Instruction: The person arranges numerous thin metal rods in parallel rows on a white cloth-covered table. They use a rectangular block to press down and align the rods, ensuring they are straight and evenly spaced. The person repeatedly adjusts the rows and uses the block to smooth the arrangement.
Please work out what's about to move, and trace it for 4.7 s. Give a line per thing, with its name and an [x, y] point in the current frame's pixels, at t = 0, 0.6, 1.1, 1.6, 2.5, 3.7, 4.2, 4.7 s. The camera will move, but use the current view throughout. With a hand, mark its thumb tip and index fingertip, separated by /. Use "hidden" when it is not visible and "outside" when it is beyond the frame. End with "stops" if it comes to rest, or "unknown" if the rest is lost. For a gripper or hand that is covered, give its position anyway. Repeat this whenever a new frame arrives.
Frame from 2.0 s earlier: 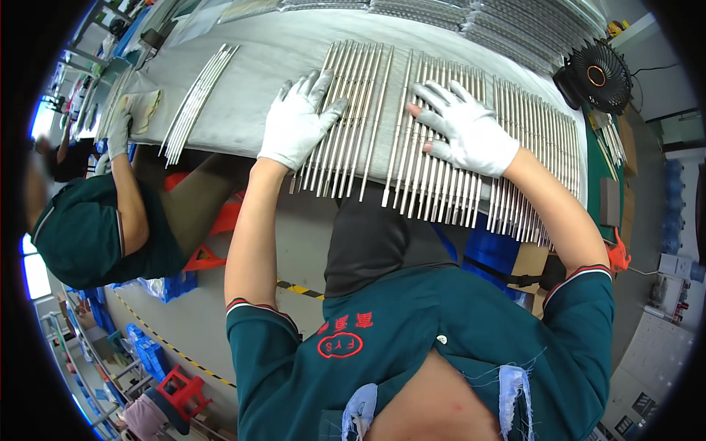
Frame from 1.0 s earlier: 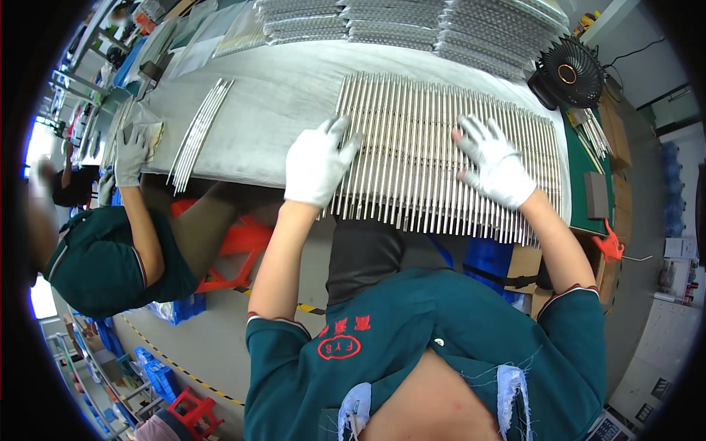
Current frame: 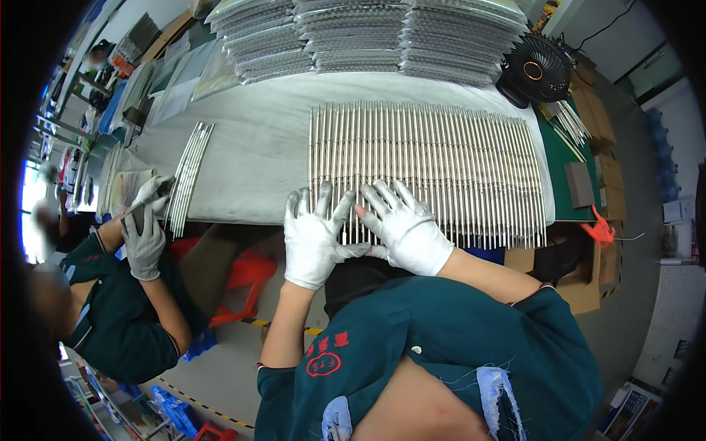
row of thin metal rods: [425, 174] [424, 174] [417, 176] [415, 179] [409, 177] [397, 175] [396, 172] [389, 170]
gray-brown rectangular block: [579, 185] [579, 185] [579, 185] [579, 185] [579, 185] hidden [578, 179] [423, 134]
left hand: [360, 245]/[349, 189] [392, 184]/[383, 141] [337, 179]/[326, 143] [330, 180]/[323, 145] [332, 179]/[323, 145] [378, 268]/[375, 233] [368, 243]/[376, 203] [337, 237]/[337, 203]
right hand: [367, 251]/[360, 206] [420, 225]/[416, 171] [376, 244]/[358, 197] [480, 202]/[481, 162] [489, 177]/[483, 142] [515, 185]/[531, 144] [575, 196]/[590, 175] [447, 162]/[443, 118]

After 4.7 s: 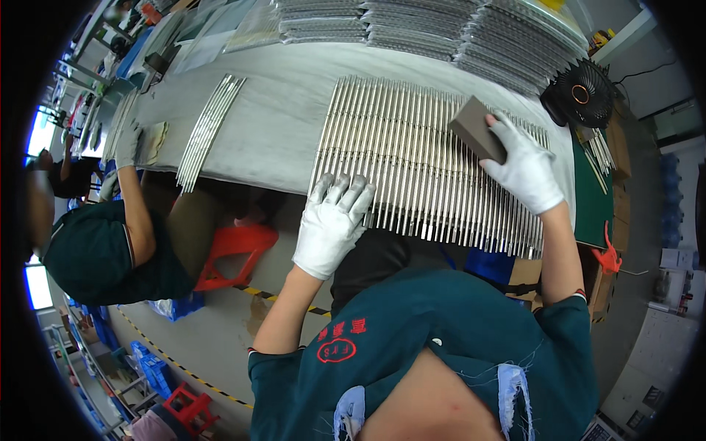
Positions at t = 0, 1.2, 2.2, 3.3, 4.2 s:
gray-brown rectangular block: [479, 130] [372, 114] [374, 114] [455, 124] [398, 128]
left hand: [363, 217]/[372, 182] [387, 242]/[388, 207] [396, 241]/[392, 208] [376, 228]/[389, 193] [394, 243]/[392, 211]
right hand: [487, 162]/[491, 118] [403, 144]/[377, 121] [407, 140]/[382, 122] [469, 161]/[459, 127] [426, 158]/[402, 135]

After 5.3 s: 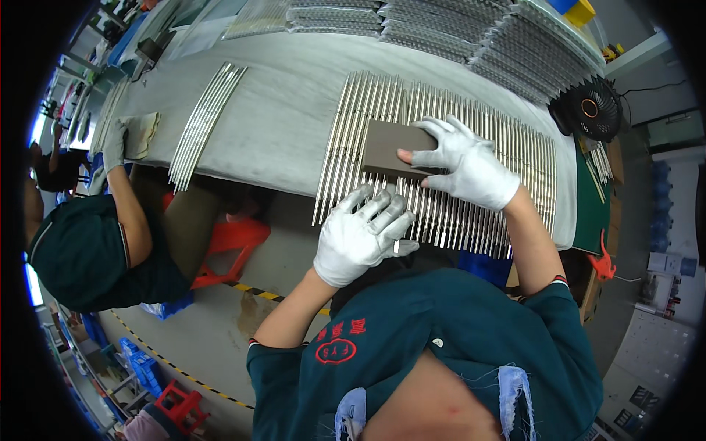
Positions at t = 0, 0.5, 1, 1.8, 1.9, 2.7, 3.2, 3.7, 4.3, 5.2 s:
gray-brown rectangular block: [399, 150] [486, 147] [468, 144] [421, 137] [412, 136] [518, 145] [475, 131] [428, 136] [432, 140] [431, 159]
left hand: [412, 245]/[412, 211] [394, 253]/[398, 206] [394, 239]/[404, 200] [409, 251]/[412, 212] [410, 250]/[413, 212] [411, 248]/[429, 201] [425, 256]/[436, 220] [434, 259]/[439, 226] stops
right hand: [426, 186]/[400, 156] [495, 182]/[490, 147] [479, 179]/[471, 146] [444, 167]/[422, 143] [437, 166]/[414, 141] [520, 179]/[524, 143] [484, 164]/[473, 133] [455, 165]/[437, 139] [460, 172]/[440, 142] [460, 190]/[440, 164]

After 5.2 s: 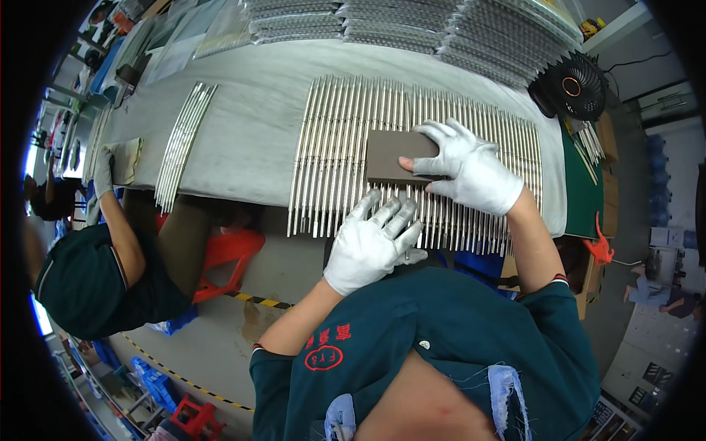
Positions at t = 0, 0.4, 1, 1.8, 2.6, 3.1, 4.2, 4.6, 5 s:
row of thin metal rods: [419, 161] [419, 161] [417, 163] [433, 169] [428, 165] stops
gray-brown rectangular block: [402, 157] [428, 162] [521, 134] [542, 138] [546, 138] [490, 135] [403, 136] [435, 133] [426, 140]
left hand: [418, 256]/[415, 223] [413, 256]/[414, 220] [402, 255]/[406, 202] [343, 144]/[316, 120] [393, 253]/[391, 180] [410, 244]/[418, 203] [422, 262]/[420, 222] stops
right hand: [435, 186]/[411, 161] [457, 194]/[433, 165] [520, 168]/[527, 132] [532, 165]/[555, 137] [534, 163]/[557, 140] [494, 172]/[495, 134] [435, 167]/[407, 140] [455, 164]/[430, 135] [448, 173]/[425, 144]

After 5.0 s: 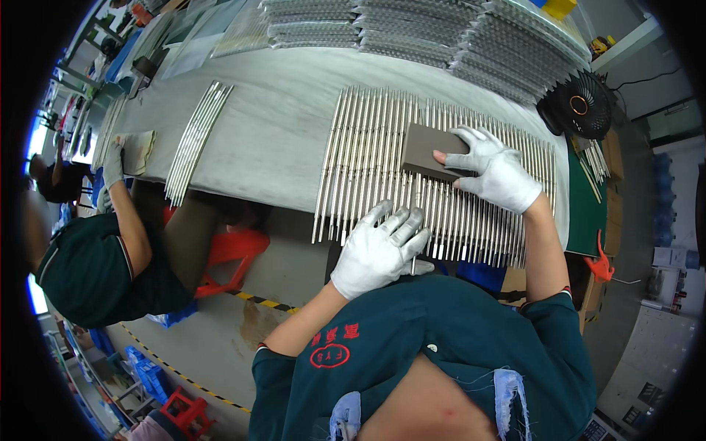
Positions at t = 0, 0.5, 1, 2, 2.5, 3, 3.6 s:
row of thin metal rods: [438, 174] [439, 174] [438, 171] [431, 171] [427, 166] [417, 173] [422, 174]
gray-brown rectangular block: [436, 153] [496, 160] [496, 160] [515, 141] stops
left hand: [427, 268]/[425, 231] [416, 269]/[426, 218] [366, 261]/[362, 194] [386, 260]/[395, 197] [392, 257]/[400, 202] [360, 254]/[368, 205] [387, 261]/[402, 217]
right hand: [456, 187]/[435, 157] [505, 194]/[500, 158] [506, 197]/[500, 163] [415, 127]/[408, 94] [378, 101]/[365, 78] unknown

